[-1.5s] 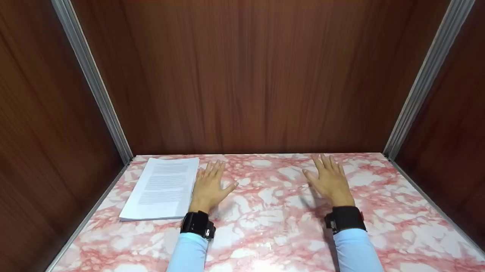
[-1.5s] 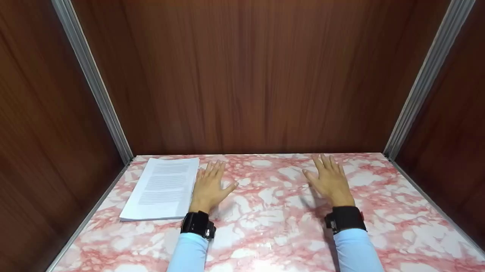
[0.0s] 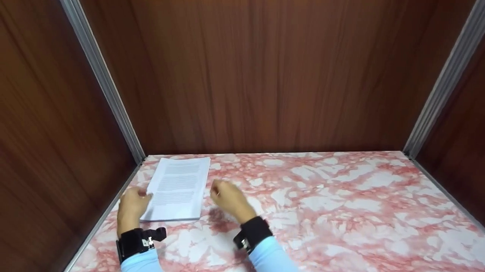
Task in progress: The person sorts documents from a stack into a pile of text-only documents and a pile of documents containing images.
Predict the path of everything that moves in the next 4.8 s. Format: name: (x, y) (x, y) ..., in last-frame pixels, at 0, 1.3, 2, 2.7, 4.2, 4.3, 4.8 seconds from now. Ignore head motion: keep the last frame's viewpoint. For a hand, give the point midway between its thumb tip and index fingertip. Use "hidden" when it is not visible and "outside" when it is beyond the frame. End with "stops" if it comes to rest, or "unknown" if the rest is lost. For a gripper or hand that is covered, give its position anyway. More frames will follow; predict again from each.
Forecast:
text-only printed sheet: (177, 187) (182, 188) (196, 188) (196, 191) (245, 184) (245, 186) (242, 187)

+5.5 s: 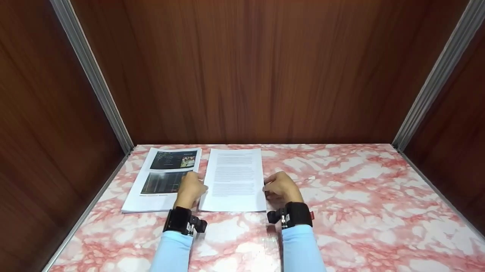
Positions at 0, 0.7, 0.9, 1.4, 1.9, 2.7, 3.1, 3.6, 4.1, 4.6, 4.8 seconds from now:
left hand: (207, 180) (208, 180) (208, 180) (207, 180) (194, 162) (142, 168) (135, 182) (140, 188) stops
right hand: (267, 184) (267, 186) (267, 185) (267, 185) (265, 164) (206, 173) (194, 187) (192, 191) (190, 191) (188, 194) (186, 193)

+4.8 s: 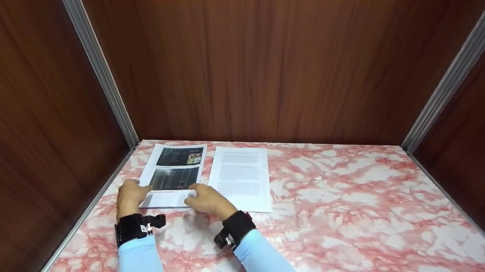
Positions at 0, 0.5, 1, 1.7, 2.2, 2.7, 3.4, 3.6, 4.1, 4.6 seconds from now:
sheet with two dark images: (175, 175) (176, 180) (181, 179) (215, 146) (286, 141) (315, 161) (313, 174) (313, 176) stops
left hand: (148, 182) (148, 185) (154, 186) (184, 158) (255, 151) (285, 172) (285, 183) (284, 185) stops
right hand: (192, 191) (201, 188) (208, 186) (247, 162) (316, 160) (345, 176) (343, 187) stops

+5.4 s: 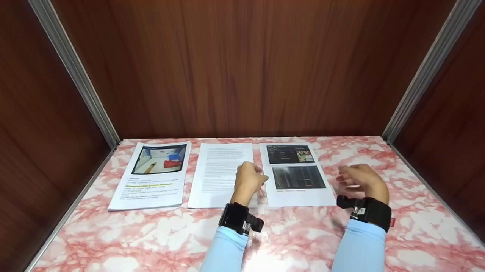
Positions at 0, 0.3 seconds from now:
left hand: (268, 171) (265, 159)
right hand: (342, 167) (340, 150)

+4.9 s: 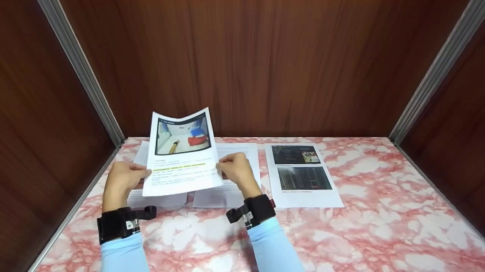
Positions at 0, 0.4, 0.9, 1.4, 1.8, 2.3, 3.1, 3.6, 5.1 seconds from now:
sheet with photo and highlighted text: (182, 154) (200, 144) (243, 140) (288, 141) (302, 152) (307, 164) (302, 173) stops
left hand: (153, 168) (170, 159) (212, 151) (259, 152) (275, 159) (282, 172) (275, 180) (275, 179) (279, 178)
right hand: (223, 162) (241, 152) (282, 149) (327, 153) (339, 162) (346, 172) (337, 180) stops

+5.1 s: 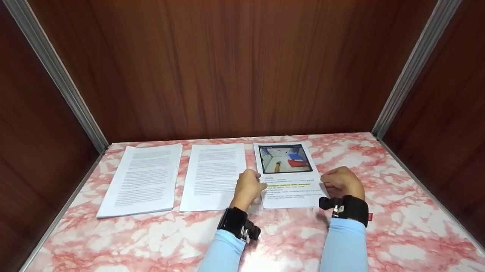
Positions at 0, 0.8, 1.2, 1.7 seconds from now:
left hand: (266, 178) (266, 177) (265, 168) (259, 146)
right hand: (326, 177) (327, 176) (326, 170) (323, 139)

